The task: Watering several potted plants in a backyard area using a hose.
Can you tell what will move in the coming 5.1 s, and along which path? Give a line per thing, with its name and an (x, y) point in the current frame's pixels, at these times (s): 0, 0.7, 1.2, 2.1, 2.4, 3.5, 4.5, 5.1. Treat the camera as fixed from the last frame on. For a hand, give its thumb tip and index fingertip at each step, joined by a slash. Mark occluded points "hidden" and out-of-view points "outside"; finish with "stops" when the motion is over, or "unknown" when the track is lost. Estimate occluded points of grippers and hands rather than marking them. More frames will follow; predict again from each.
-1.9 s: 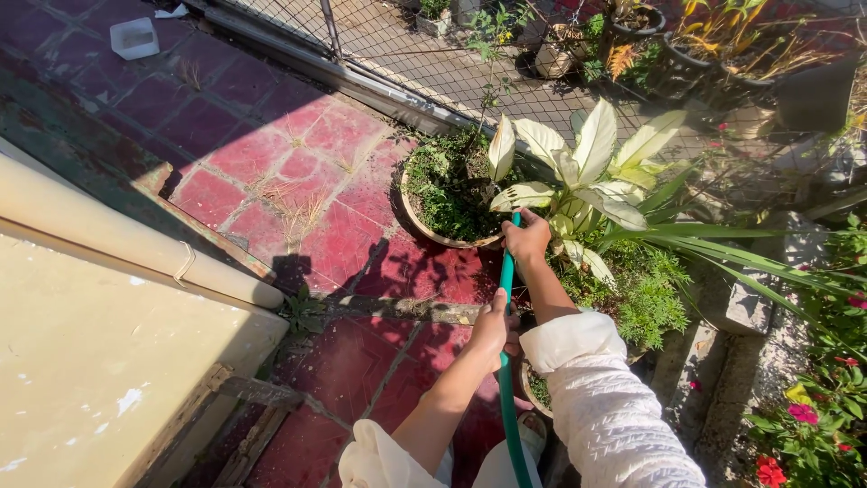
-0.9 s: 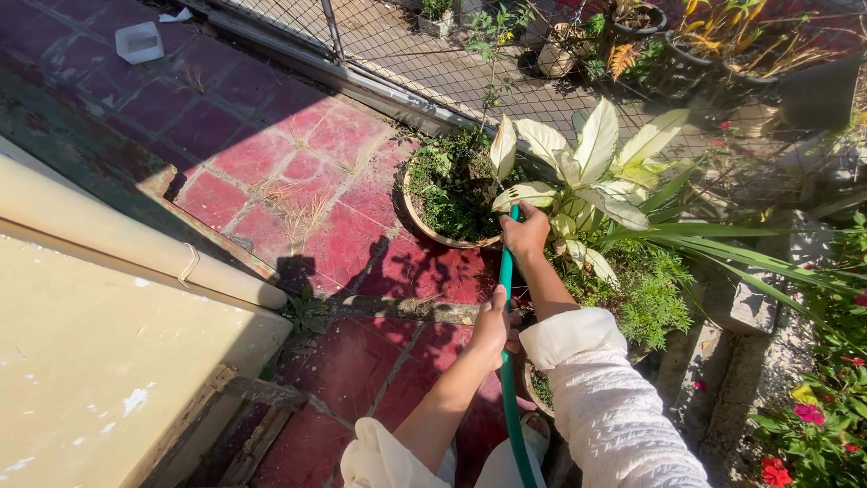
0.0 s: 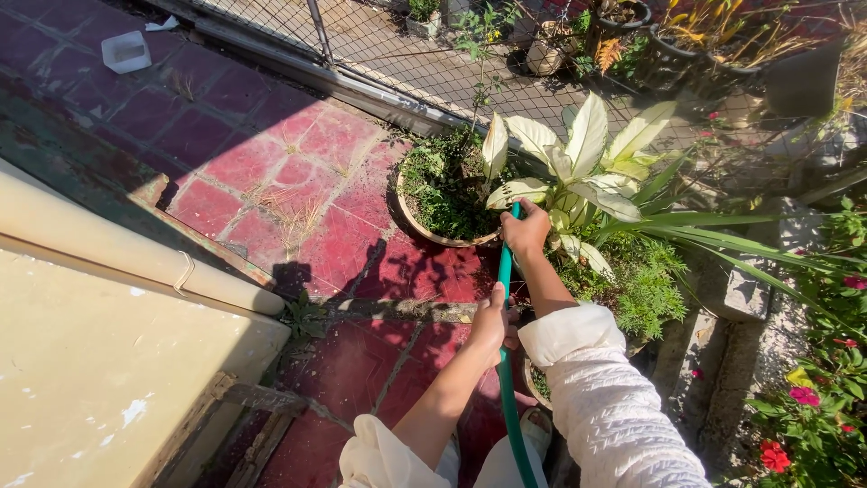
green garden hose: (504, 363) (497, 368) (496, 377) (490, 383) (493, 382) (505, 379) (495, 386) (500, 385)
left hand: (495, 282)/(510, 304) (482, 293)/(496, 309) (479, 303)/(494, 321) (472, 308)/(486, 327) (476, 306)/(491, 325) (487, 307)/(502, 324) (479, 315)/(493, 333) (485, 313)/(502, 331)
right hand: (506, 214)/(521, 199) (484, 224)/(496, 209) (474, 238)/(486, 224) (466, 242)/(478, 230) (473, 240)/(483, 228) (484, 248)/(499, 235) (476, 257)/(491, 244) (486, 254)/(501, 242)

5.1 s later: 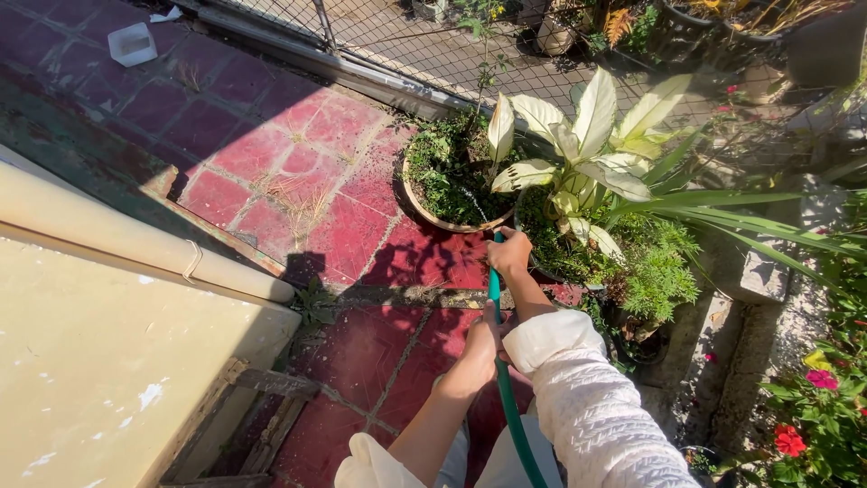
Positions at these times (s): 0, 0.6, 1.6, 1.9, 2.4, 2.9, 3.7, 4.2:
green garden hose: (503, 373) (507, 376) (515, 377) (514, 379) (517, 380) (525, 381) stops
left hand: (486, 301)/(504, 319) (496, 304)/(512, 320) (506, 303)/(522, 320) (507, 303)/(521, 321) (512, 303)/(525, 322) (523, 304)/(535, 324) stops
right hand: (488, 242)/(503, 229) (506, 251)/(515, 242) (521, 251)/(527, 242) (521, 249)/(529, 239) (528, 248)/(535, 240) (542, 252)/(553, 244) (540, 255)/(549, 247) (544, 246)/(554, 238)

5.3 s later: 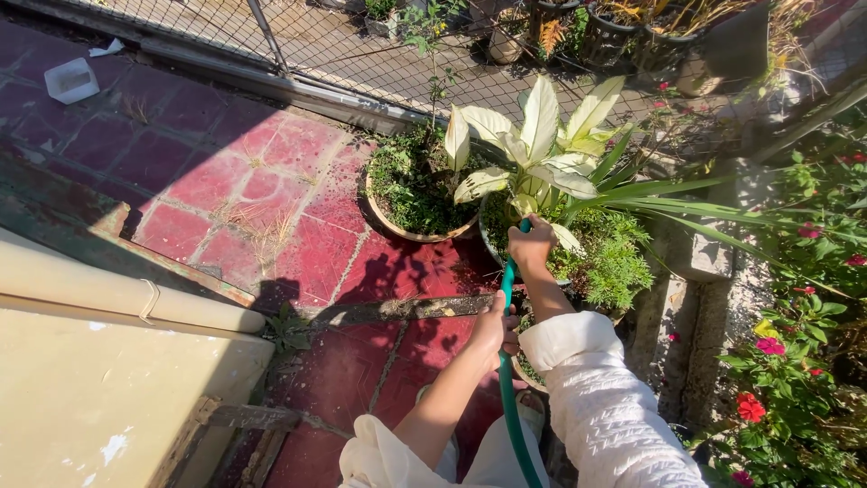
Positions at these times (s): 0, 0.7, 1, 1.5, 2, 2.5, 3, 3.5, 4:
left hand: (499, 290)/(511, 312) (489, 293)/(504, 314) (484, 295)/(499, 316) (479, 297)/(493, 317) stops
right hand: (515, 229)/(521, 222) (499, 226)/(512, 215) (492, 228)/(506, 215) (484, 230)/(497, 217) (482, 225)/(491, 211) (475, 217)/(484, 205) (479, 218)/(486, 208) (481, 219)/(489, 207) (475, 225)/(484, 213)

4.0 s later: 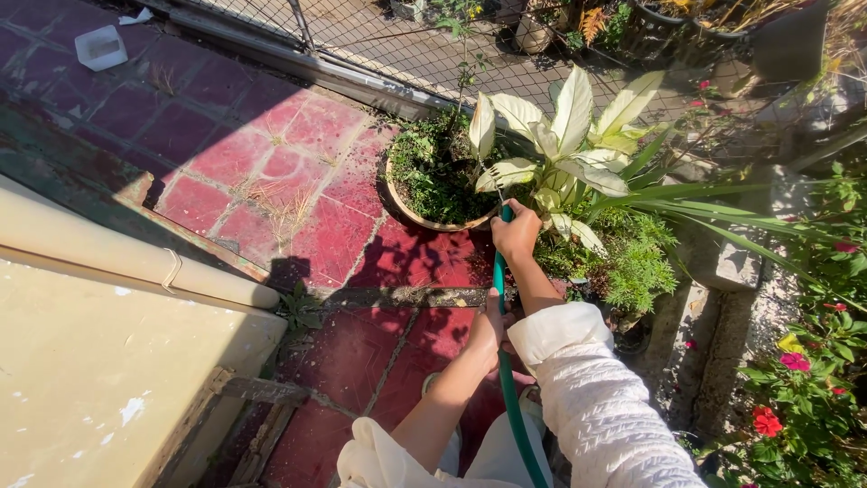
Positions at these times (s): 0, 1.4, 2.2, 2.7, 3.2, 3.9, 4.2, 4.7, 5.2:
green garden hose: (505, 362) (510, 358) (507, 356) (501, 359) (496, 365) (491, 376) (491, 381) (490, 379) (488, 373)
left hand: (491, 289)/(508, 308) (500, 279)/(513, 302) (492, 277)/(506, 299) (484, 279)/(498, 300) (474, 287)/(492, 306) (467, 301)/(489, 315) (465, 306)/(484, 324) (465, 303)/(484, 318) (466, 296)/(484, 314)
right hand: (496, 217)/(506, 205) (513, 203)/(525, 189) (497, 195)/(509, 179) (483, 197)/(493, 182) (470, 206)/(480, 190) (458, 228)/(471, 208) (456, 237)/(467, 220) (457, 228)/(469, 209) (458, 220)/(465, 201)

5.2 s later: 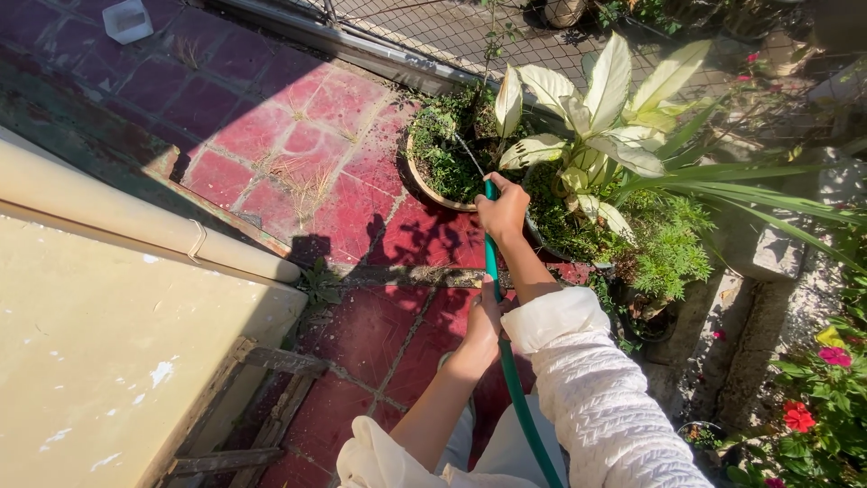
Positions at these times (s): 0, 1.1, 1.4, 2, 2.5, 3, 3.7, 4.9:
green garden hose: (505, 354) (508, 365) (510, 360) (532, 360) (528, 348) (533, 337) (541, 338) (551, 345)
left hand: (486, 276)/(503, 294) (488, 292)/(509, 308) (491, 285)/(509, 304) (523, 284)/(541, 304) (516, 267)/(532, 290) (517, 254)/(533, 276) (531, 253)/(544, 275) (538, 264)/(558, 278)
right hand: (481, 197)/(489, 178) (490, 230)/(498, 213) (492, 214)/(502, 200) (533, 222)/(541, 210) (523, 188)/(531, 176) (518, 159)/(525, 144) (539, 165)/(548, 149) (523, 181)/(532, 165)

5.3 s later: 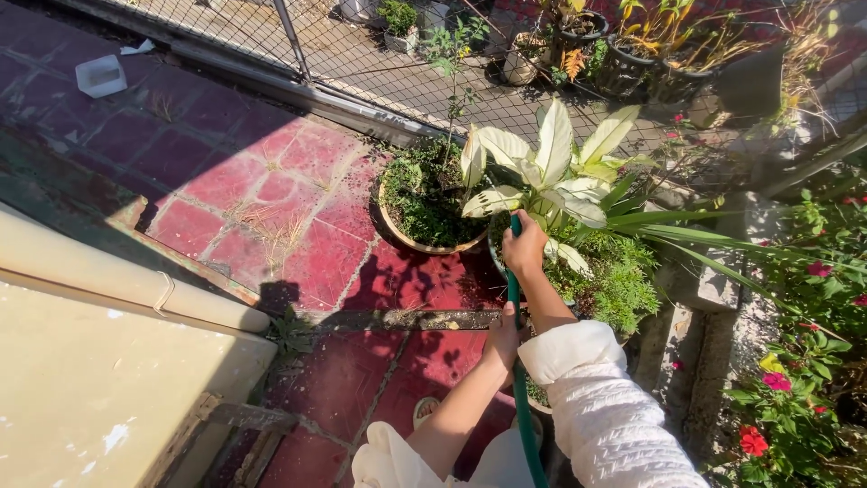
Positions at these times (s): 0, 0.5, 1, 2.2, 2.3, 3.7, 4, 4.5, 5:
green garden hose: (519, 373) (513, 379) (511, 376) (517, 377) (522, 375) (515, 370) (540, 364) (645, 375) (735, 371)
left hand: (508, 302)/(523, 324) (507, 303)/(519, 327) (503, 299)/(518, 322) (510, 296)/(523, 320) (515, 293)/(529, 318) (507, 291)/(520, 315) (536, 285)/(551, 307) (665, 274)/(681, 302) (779, 272)/(783, 296)
right hand: (508, 228)/(513, 216) (515, 233)/(521, 220) (513, 222)/(520, 210) (515, 218)/(521, 204) (528, 215)/(534, 200) (501, 211)/(513, 192) (528, 201)/(542, 183) (663, 186)/(684, 159) (789, 179)/(812, 155)

